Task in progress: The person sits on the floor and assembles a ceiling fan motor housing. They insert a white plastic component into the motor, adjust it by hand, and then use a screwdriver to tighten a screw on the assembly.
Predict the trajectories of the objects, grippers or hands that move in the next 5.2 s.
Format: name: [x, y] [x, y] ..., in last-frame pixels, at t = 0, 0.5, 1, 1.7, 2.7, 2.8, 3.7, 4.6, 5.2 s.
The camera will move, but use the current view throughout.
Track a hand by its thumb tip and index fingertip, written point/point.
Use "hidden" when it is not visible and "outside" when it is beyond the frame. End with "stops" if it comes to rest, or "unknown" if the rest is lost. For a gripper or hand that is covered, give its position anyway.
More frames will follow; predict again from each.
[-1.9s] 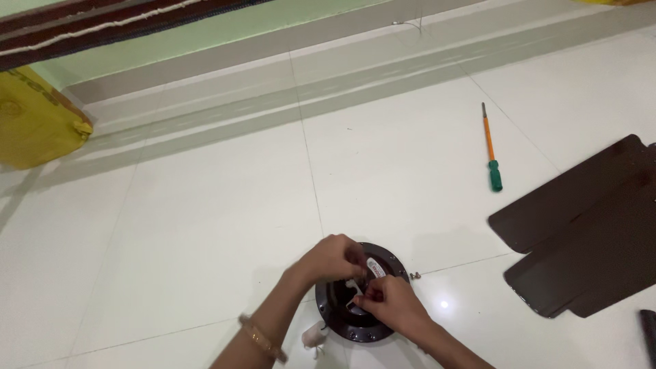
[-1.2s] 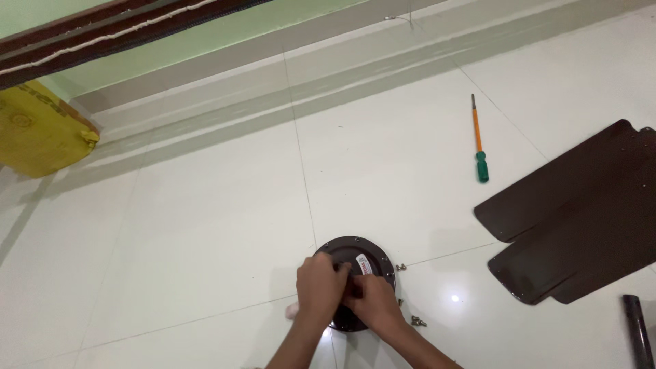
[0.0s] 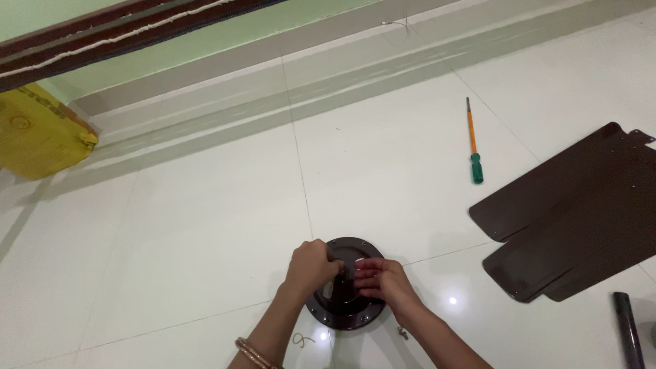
dark round fan motor housing: [345, 284] [351, 282] [355, 280] [357, 278] [357, 276] [358, 276] [358, 276] [352, 278] [358, 285]
white plastic clip: [334, 284] [339, 280] [341, 276] [338, 273] [358, 270] stops
left hand: [341, 265]/[331, 266] [333, 272]/[336, 262] [340, 269]/[335, 262] [333, 265]/[333, 263] [344, 275]/[340, 251] [349, 274]/[351, 248] [355, 282]/[351, 257] [359, 279]/[347, 269] [353, 270]/[352, 269]
right hand: [375, 279]/[358, 266] [370, 283]/[361, 272] [367, 278]/[359, 270] [350, 283]/[348, 291] [375, 275]/[377, 277] [378, 272]/[378, 271] [379, 272]/[374, 264] [371, 264]/[374, 260] [368, 262]/[370, 258]

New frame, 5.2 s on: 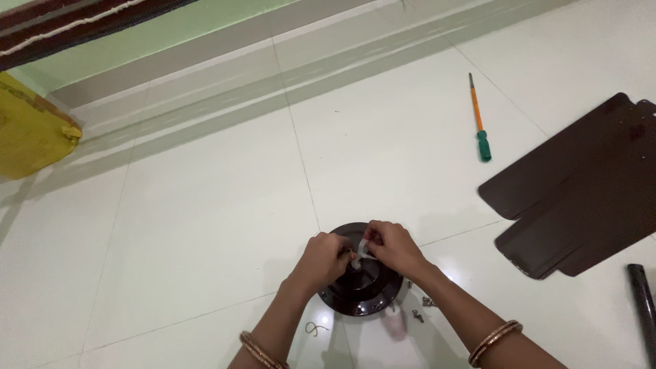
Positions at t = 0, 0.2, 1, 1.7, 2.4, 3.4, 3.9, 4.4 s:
dark round fan motor housing: [359, 270] [358, 273] [355, 278] stops
white plastic clip: [362, 253] [360, 256] [356, 261] [355, 260] [353, 264] stops
left hand: [353, 255]/[352, 254] [347, 258]/[351, 255] [347, 266]/[342, 258] [341, 266]/[344, 261] stops
right hand: [368, 246]/[369, 242] [367, 250]/[367, 245] [363, 252]/[362, 245] [362, 255]/[362, 250] [363, 256]/[361, 252] [385, 278]/[378, 270] [377, 282]/[370, 270] [380, 282]/[371, 269]

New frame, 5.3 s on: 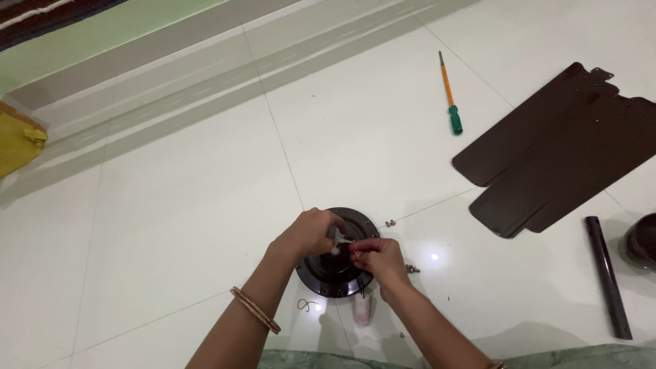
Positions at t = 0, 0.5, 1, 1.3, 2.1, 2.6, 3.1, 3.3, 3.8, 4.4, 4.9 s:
left hand: [327, 246]/[343, 234] [330, 249]/[344, 235] [335, 248]/[346, 231] [336, 251]/[346, 232] [339, 243]/[339, 221] [347, 247]/[337, 245] [344, 240]/[335, 245] [345, 241]/[336, 246] [344, 248]/[338, 247] stops
right hand: [357, 252]/[351, 246] [346, 245]/[352, 245] [345, 244]/[352, 242] [345, 244]/[350, 241] [346, 242]/[354, 241] [350, 239]/[355, 237] [350, 239]/[356, 236] [350, 237]/[356, 232] [346, 239]/[351, 233] [348, 240]/[354, 226] [347, 239]/[353, 227]

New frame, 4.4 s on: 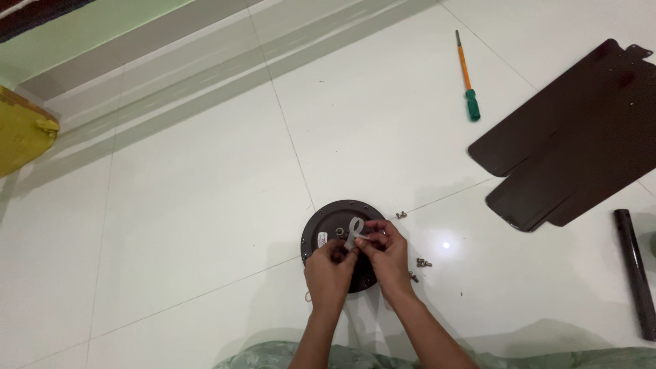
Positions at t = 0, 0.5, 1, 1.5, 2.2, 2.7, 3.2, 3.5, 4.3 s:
white plastic clip: [355, 233] [357, 234] [357, 233] [356, 234] [356, 228] [347, 233] [347, 242] [345, 251] [344, 254]
left hand: [356, 247]/[345, 246] [358, 248]/[349, 249] [357, 248]/[347, 244] [347, 255]/[346, 244] [338, 233]/[326, 231] [335, 238]/[329, 240] [333, 243]/[333, 235] [330, 248]/[332, 239] [332, 249]/[337, 239]
right hand: [357, 240]/[363, 226] [356, 239]/[363, 226] [356, 239]/[358, 242] [356, 239]/[359, 241] [350, 242]/[355, 241] [346, 242]/[348, 245] [346, 251]/[353, 224] [347, 258]/[352, 243] [346, 258]/[348, 245]

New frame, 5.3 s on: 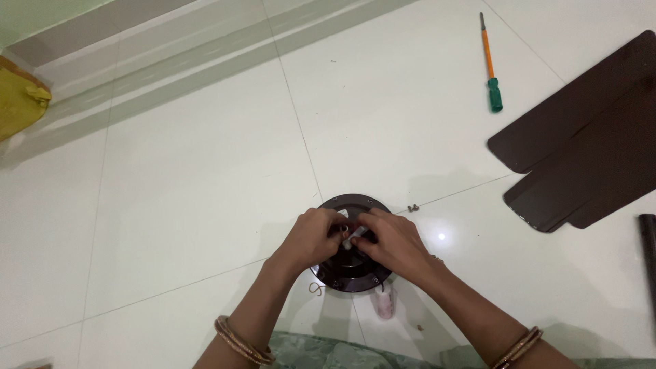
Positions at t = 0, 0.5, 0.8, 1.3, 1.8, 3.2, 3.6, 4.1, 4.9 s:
white plastic clip: [355, 237] [356, 232] [358, 226] [356, 222] [354, 227] [355, 236] [356, 238] [357, 235] [352, 239]
left hand: [341, 233]/[351, 222] [351, 238]/[347, 224] [351, 236]/[351, 218] [348, 234]/[346, 221] [347, 234]/[342, 226] [350, 246]/[345, 221] [350, 245]/[342, 220] [349, 245]/[343, 223] [345, 244]/[342, 221]

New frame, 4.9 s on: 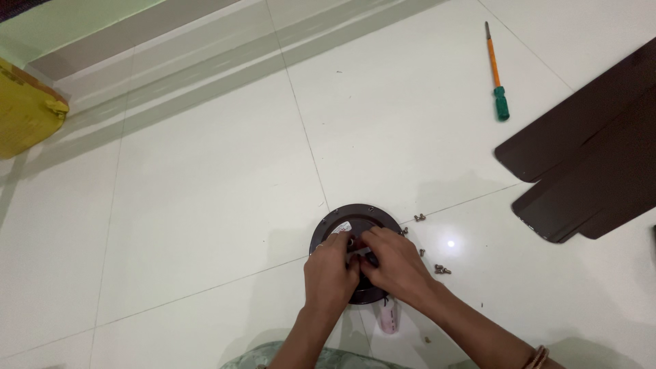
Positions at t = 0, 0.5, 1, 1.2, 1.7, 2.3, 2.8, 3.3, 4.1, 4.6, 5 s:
left hand: [353, 257]/[349, 234] [356, 257]/[349, 236] [352, 253]/[354, 242] [352, 245]/[353, 245] [353, 247]/[352, 246] [357, 258]/[354, 243] [360, 260]/[353, 241] [353, 248]/[354, 245] [350, 242]/[353, 240] [360, 258]/[346, 231] [363, 255]/[343, 227]
right hand: [363, 262]/[363, 250] [365, 262]/[367, 248] [366, 259]/[369, 247] [367, 260]/[370, 247] [365, 262]/[370, 250] [362, 258]/[366, 240] [364, 259]/[365, 243] [362, 258]/[361, 235] [358, 252]/[362, 241] [360, 246]/[363, 239] [360, 241]/[360, 237]

